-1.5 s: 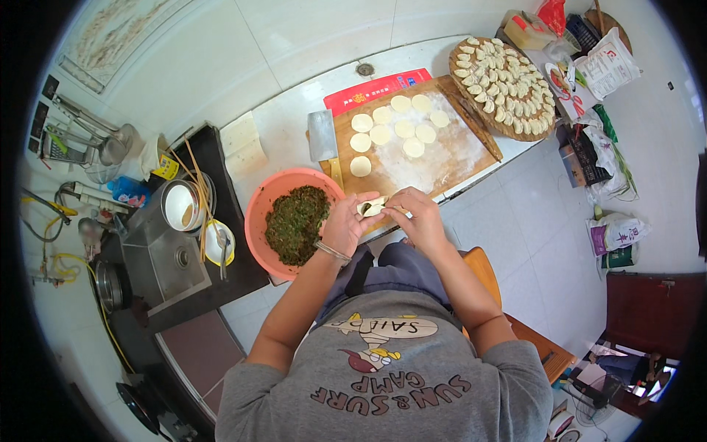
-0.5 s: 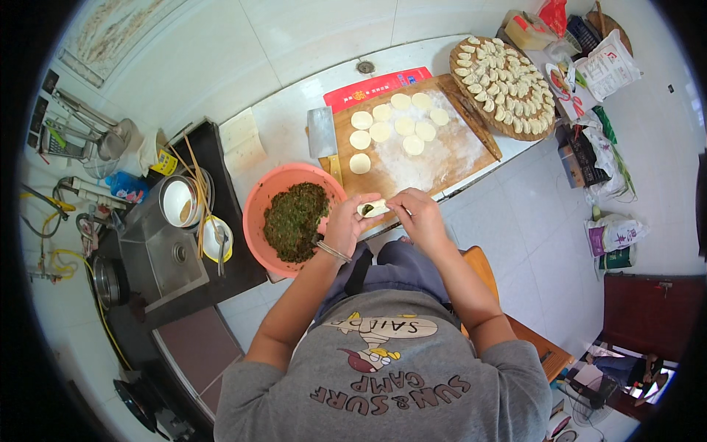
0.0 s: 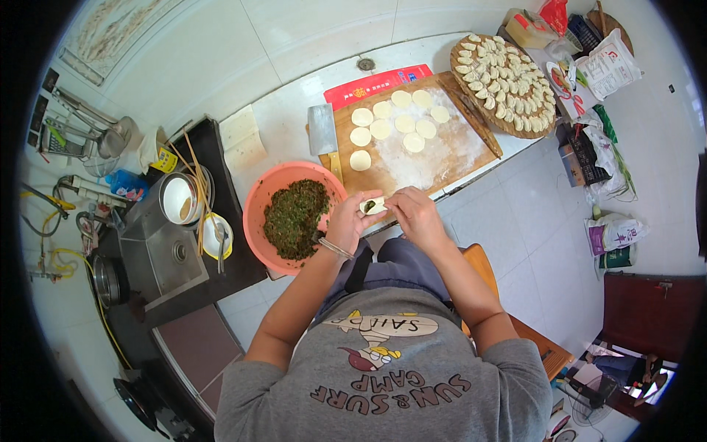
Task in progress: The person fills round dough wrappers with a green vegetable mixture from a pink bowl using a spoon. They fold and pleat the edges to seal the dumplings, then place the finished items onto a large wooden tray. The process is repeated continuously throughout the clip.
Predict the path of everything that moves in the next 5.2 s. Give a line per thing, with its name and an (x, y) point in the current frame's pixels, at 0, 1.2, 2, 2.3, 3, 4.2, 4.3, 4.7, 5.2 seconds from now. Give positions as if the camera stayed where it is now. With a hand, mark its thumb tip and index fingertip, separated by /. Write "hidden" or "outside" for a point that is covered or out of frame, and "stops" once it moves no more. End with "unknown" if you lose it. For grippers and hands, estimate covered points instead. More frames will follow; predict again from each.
pleated dumpling: (373, 206) (380, 208) (386, 215) (385, 216) (387, 221) (394, 222) (395, 218) (395, 214) (393, 191)
left hand: (356, 192)/(378, 194) (368, 195)/(388, 191) (374, 200)/(393, 196) (372, 200)/(391, 198) (372, 201)/(395, 201) (375, 193)/(405, 202) (373, 189)/(404, 198) (375, 186)/(405, 192) (360, 174)/(399, 172)
right hand: (391, 208)/(392, 204) (394, 208)/(391, 203) (393, 211)/(394, 206) (392, 211)/(390, 202) (393, 213)/(395, 209) (402, 210)/(395, 202) (401, 204)/(397, 194) (402, 200)/(403, 193) (403, 201)/(411, 207)

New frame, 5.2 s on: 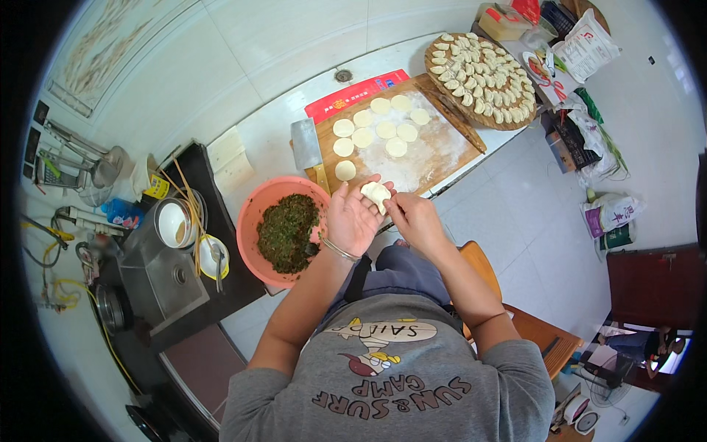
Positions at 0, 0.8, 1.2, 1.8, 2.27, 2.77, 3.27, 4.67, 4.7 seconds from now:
pleated dumpling: (376, 196) (383, 193) (381, 194) (386, 192) (385, 194) (387, 196) (376, 199) (407, 195) (411, 192)
left hand: (341, 182)/(379, 177) (353, 185)/(386, 174) (349, 184)/(382, 175) (358, 184)/(387, 174) (356, 183)/(387, 175) (360, 185)/(391, 178) (347, 188)/(380, 180) (389, 177)/(409, 176) (395, 174)/(415, 173)
right hand: (385, 204)/(394, 209) (398, 206)/(403, 201) (407, 203)/(404, 197) (401, 203)/(406, 200) (410, 203)/(405, 197) (406, 206)/(406, 199) (399, 206)/(393, 200) (420, 192)/(417, 184) (425, 190)/(422, 181)

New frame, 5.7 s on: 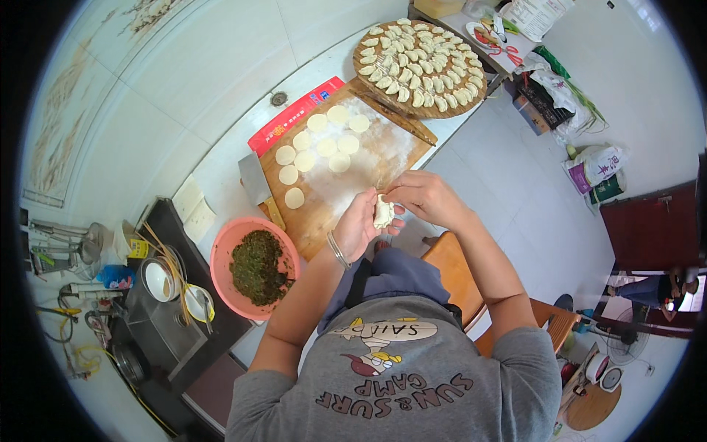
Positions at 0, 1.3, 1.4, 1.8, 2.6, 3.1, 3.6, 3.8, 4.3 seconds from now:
pleated dumpling: (383, 212) (446, 113) (447, 104) (455, 73) (417, 27) (420, 23) stops
left hand: (370, 187)/(397, 197) (434, 101)/(445, 109) (436, 94)/(446, 102) (441, 72)/(447, 82) (413, 46)/(414, 49) (407, 55)/(409, 57) (345, 134)/(339, 134) (335, 176)/(320, 175) (335, 171)/(330, 173)
right hand: (399, 203)/(391, 199) (443, 114)/(445, 108) (444, 111)/(447, 104) (455, 80)/(455, 72) (419, 30)/(416, 26) (431, 39)/(428, 35) (418, 81)/(414, 73) (406, 106)/(401, 98) (392, 163)/(388, 154)

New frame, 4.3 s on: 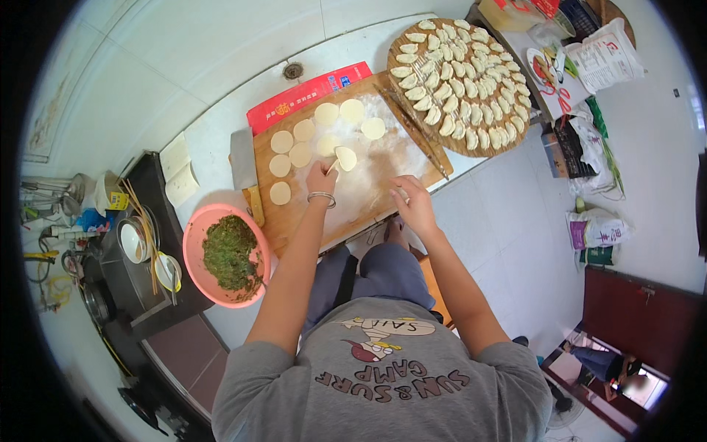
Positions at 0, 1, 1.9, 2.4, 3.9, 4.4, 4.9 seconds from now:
round dough wrapper: (331, 167) (253, 270) (199, 304) (204, 303) stops
round dough wrapper: (346, 158) (326, 196) stops
metal spoon: (261, 281) hidden (241, 276) (244, 285) (222, 292) (231, 294) (245, 292)
left hand: (333, 171)/(327, 171) (248, 258)/(255, 246) (199, 288)/(206, 279) (204, 288)/(211, 278) (198, 274)/(221, 271) (200, 271)/(225, 271) (202, 269)/(228, 269)
right hand: (394, 193)/(393, 182) (305, 238)/(307, 232) (268, 275)/(266, 267) (265, 287)/(261, 281) (257, 295)/(250, 288) (267, 298)/(254, 292) (280, 299)/(267, 293)

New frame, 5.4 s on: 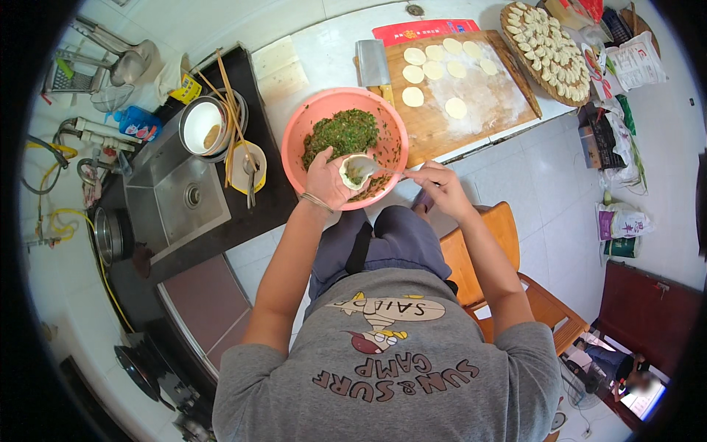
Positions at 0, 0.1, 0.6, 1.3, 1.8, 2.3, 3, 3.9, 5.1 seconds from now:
round dough wrapper: (356, 171) (353, 170) (343, 170) (393, 164) (446, 158) (519, 131) (540, 112) (531, 104) (533, 107)
metal spoon: (386, 170) (391, 164) (376, 165) (381, 176) (385, 185) stops
left hand: (329, 148)/(364, 153) (327, 147)/(362, 150) (318, 151)/(350, 152) (365, 138)/(402, 144) (443, 153)/(449, 146) (516, 115)/(520, 118) (529, 98)/(535, 102) (523, 88)/(529, 95) (525, 94)/(532, 100)
right hand: (420, 179)/(407, 173) (420, 179)/(411, 171) (389, 182)/(387, 177) (413, 191)/(412, 181) (458, 183)/(456, 173) (528, 135)/(530, 129) (554, 113)/(555, 104) stops

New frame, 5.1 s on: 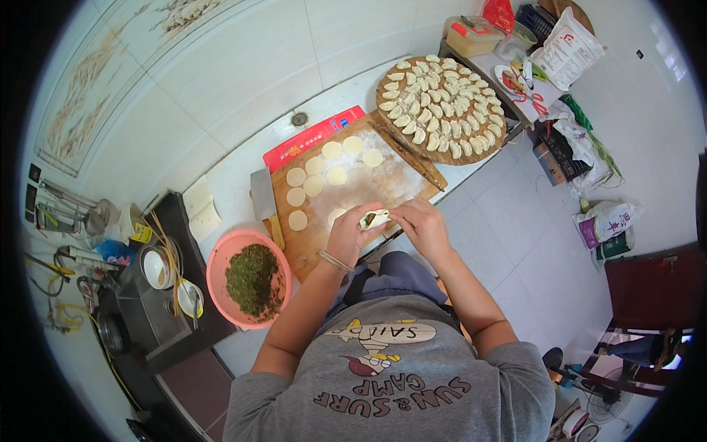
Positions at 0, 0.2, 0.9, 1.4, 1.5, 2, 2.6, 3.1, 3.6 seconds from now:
left hand: (360, 209)/(378, 207) (363, 208)/(381, 206) (364, 199)/(385, 198) stops

